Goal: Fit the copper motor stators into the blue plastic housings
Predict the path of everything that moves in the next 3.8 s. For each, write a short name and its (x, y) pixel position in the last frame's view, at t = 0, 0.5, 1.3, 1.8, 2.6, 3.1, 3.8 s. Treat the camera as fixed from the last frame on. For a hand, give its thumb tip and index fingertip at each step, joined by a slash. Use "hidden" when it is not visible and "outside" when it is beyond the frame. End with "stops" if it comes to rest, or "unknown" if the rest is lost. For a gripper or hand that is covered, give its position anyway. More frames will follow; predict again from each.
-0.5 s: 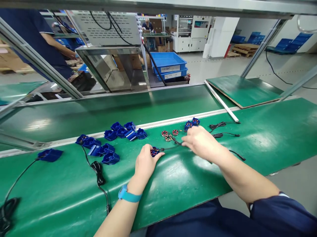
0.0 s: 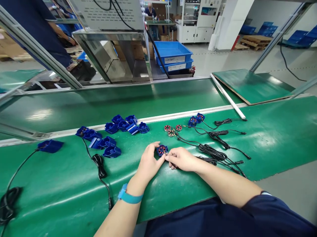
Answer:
blue plastic housing with copper stator and black cable: (162, 151) (166, 153) (168, 153) (170, 156) (173, 157) stops
left hand: (164, 153)/(160, 147) (169, 157)/(168, 149) (172, 158)/(172, 149) (174, 159)/(173, 153) (177, 161)/(174, 154) stops
right hand: (163, 157)/(169, 161) (169, 148)/(173, 156) (170, 149)/(175, 155) (169, 155)/(176, 160) (173, 154)/(173, 154) (175, 154)/(175, 155) (172, 169)/(173, 153)

